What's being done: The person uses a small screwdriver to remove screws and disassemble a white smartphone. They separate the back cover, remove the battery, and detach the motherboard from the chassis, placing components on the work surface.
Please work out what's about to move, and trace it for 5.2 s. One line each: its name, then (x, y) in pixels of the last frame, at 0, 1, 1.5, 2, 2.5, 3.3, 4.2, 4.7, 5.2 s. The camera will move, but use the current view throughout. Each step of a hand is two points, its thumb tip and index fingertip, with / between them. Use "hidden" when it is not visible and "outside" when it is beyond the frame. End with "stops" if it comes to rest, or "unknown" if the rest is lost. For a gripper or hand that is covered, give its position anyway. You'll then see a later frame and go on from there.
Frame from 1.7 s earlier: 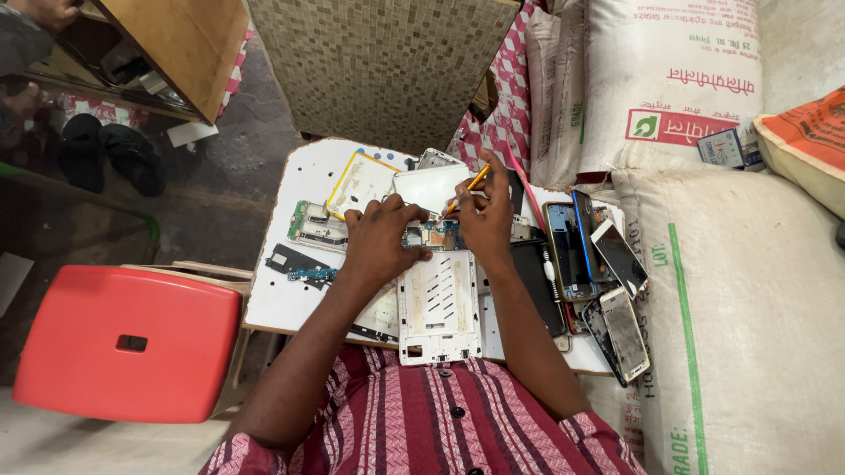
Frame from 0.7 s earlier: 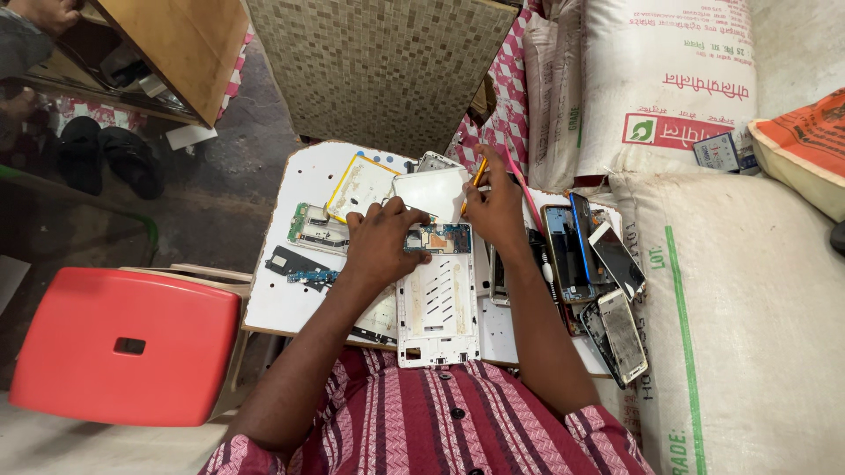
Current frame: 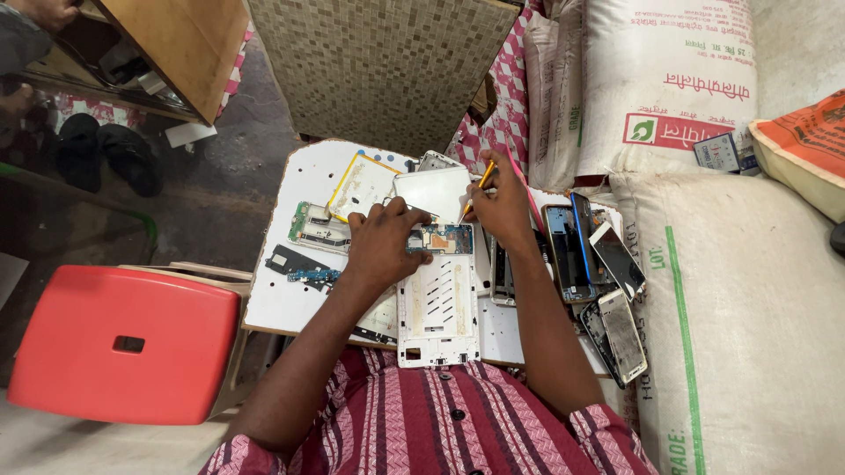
small orange screwdriver: (479, 189) (466, 181) (463, 183) (460, 185) (477, 189) (477, 188) (467, 188) (463, 195) (469, 199)
right hand: (470, 189)/(485, 151) (452, 197)/(463, 154) (448, 196)/(460, 150) (443, 196)/(457, 153) (466, 199)/(485, 153) (468, 200)/(491, 151) (452, 198)/(480, 155) (448, 205)/(475, 165) (453, 204)/(485, 169)

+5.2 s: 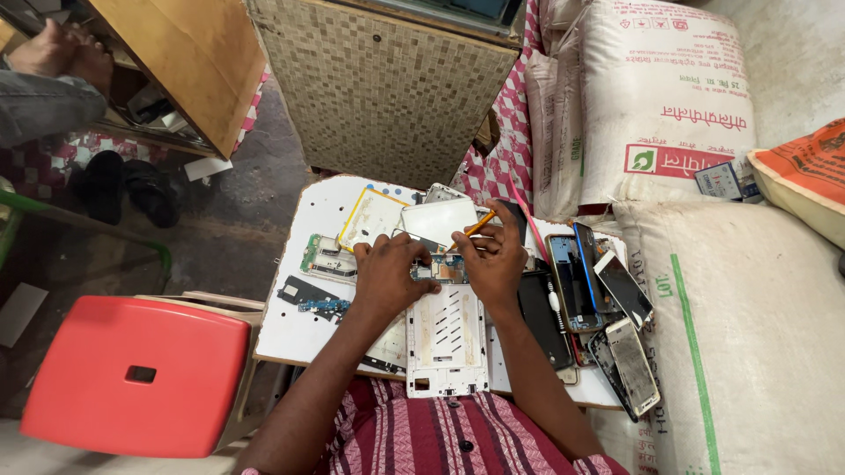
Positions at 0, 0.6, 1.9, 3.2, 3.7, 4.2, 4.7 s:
small orange screwdriver: (471, 230) (455, 225) (433, 210) (484, 286) (477, 297) (448, 312) (425, 300)
left hand: (437, 294)/(425, 267) (439, 294)/(425, 235) (438, 295)/(418, 255) (419, 300)/(402, 261) (408, 302)/(407, 266) stops
right hand: (456, 234)/(487, 201) (440, 238)/(463, 197) (430, 226)/(425, 178) (469, 295)/(499, 259) (457, 296)/(483, 288) (435, 311)/(438, 301) (431, 314)/(430, 309)

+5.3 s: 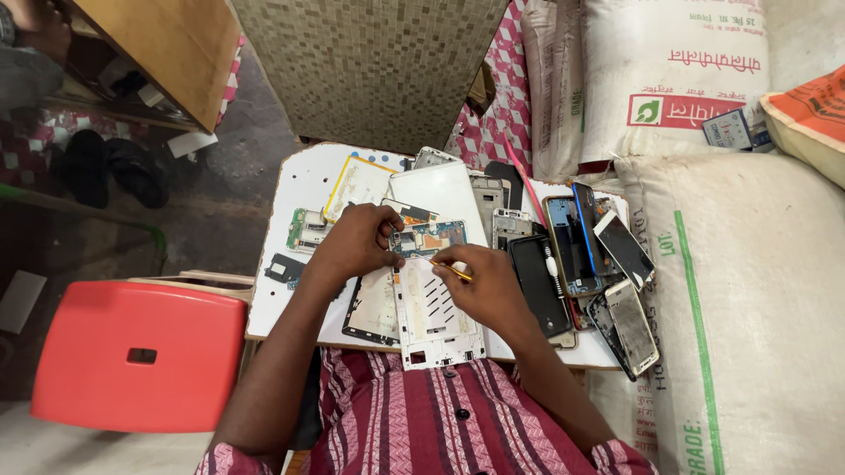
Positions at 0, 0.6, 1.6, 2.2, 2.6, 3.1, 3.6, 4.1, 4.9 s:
small orange screwdriver: (452, 270) (450, 270) (430, 270) (443, 276) stops
right hand: (436, 270)/(436, 259) (436, 270)/(438, 259) (433, 270)/(435, 263) (440, 271)/(442, 264) (443, 275)/(446, 269) (440, 275)/(444, 269) (442, 273)/(447, 267) (451, 274)/(455, 268) (438, 274)/(448, 271)

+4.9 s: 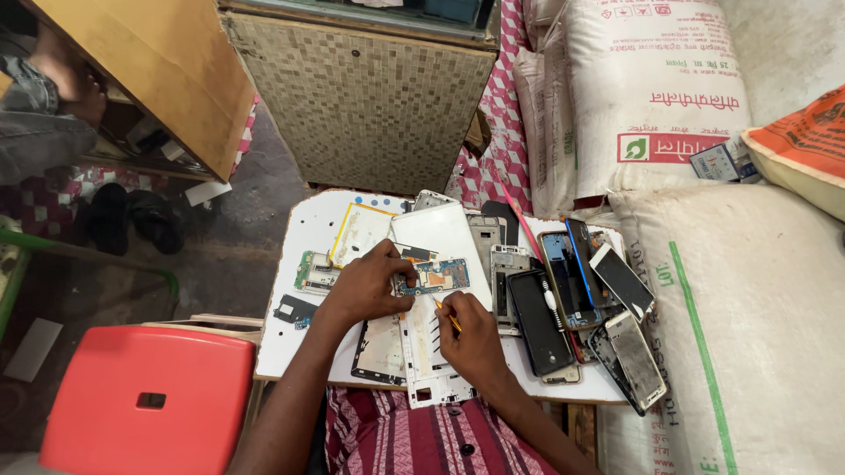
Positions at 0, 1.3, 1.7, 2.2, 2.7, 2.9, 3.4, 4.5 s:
small orange screwdriver: (448, 314) (462, 257) (461, 261) (464, 256) (463, 257) (462, 258) (461, 255) (478, 258)
white chassis with blue motherboard: (432, 331) (412, 319) (415, 323) (415, 322) (417, 326) (418, 325) (416, 326) (437, 322)
left hand: (409, 303)/(407, 284) (410, 281)/(406, 264) (419, 284)/(414, 266) (433, 273)/(423, 254) (434, 276)/(425, 256) (435, 276)/(426, 256) (434, 286)/(426, 256) (447, 295)/(445, 261)
right hand: (438, 313)/(447, 309) (477, 263)/(459, 248) (479, 267)/(460, 252) (483, 264)/(464, 251) (482, 260)/(462, 250) (481, 262)/(460, 253) (480, 260)/(459, 251) (486, 262)/(476, 253)

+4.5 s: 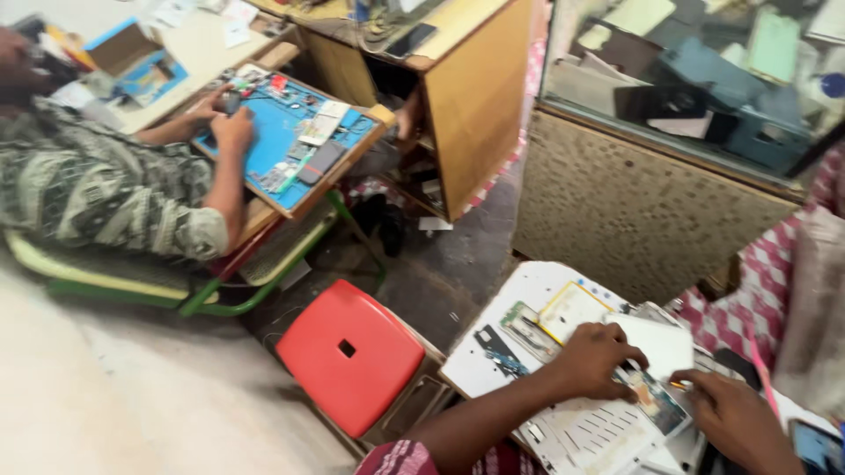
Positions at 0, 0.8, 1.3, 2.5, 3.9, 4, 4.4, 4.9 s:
small orange screwdriver: (677, 385) (651, 373) (671, 371) (672, 380) (674, 384) (673, 380) (711, 386) (701, 410)
white chassis with blue motherboard: (609, 426) (577, 427) (595, 421) stops
left hand: (632, 405)/(641, 369) (609, 396)/(617, 361) (629, 396)/(638, 361) (633, 400)/(638, 360) (629, 401)/(639, 360) (630, 402)/(642, 363) (635, 402)/(644, 364) (633, 402)/(632, 369)
right hand: (687, 395)/(676, 379) (667, 361)/(662, 348) (675, 349)/(681, 342) (672, 357)/(691, 369) (670, 363)/(686, 369) (667, 358)/(682, 365) (690, 373)/(696, 370) (687, 408)/(686, 394)

